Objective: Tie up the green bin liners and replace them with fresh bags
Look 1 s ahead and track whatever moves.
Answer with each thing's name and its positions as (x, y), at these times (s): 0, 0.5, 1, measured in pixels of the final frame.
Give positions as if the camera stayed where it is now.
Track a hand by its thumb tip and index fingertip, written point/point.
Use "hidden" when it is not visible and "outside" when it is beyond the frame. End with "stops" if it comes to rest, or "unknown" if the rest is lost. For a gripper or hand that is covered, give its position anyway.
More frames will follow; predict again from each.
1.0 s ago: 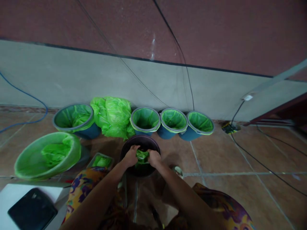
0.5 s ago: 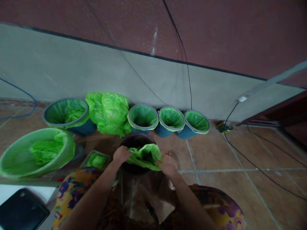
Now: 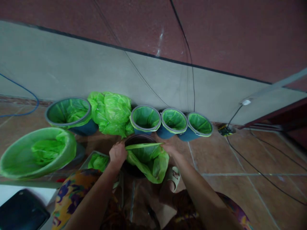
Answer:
left hand: (122, 150)/(124, 148) (126, 147)/(127, 144) (132, 148)/(131, 147)

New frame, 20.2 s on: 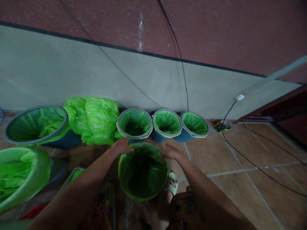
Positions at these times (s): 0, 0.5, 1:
left hand: (133, 150)/(130, 143) (132, 151)/(132, 151) (131, 150)/(132, 146)

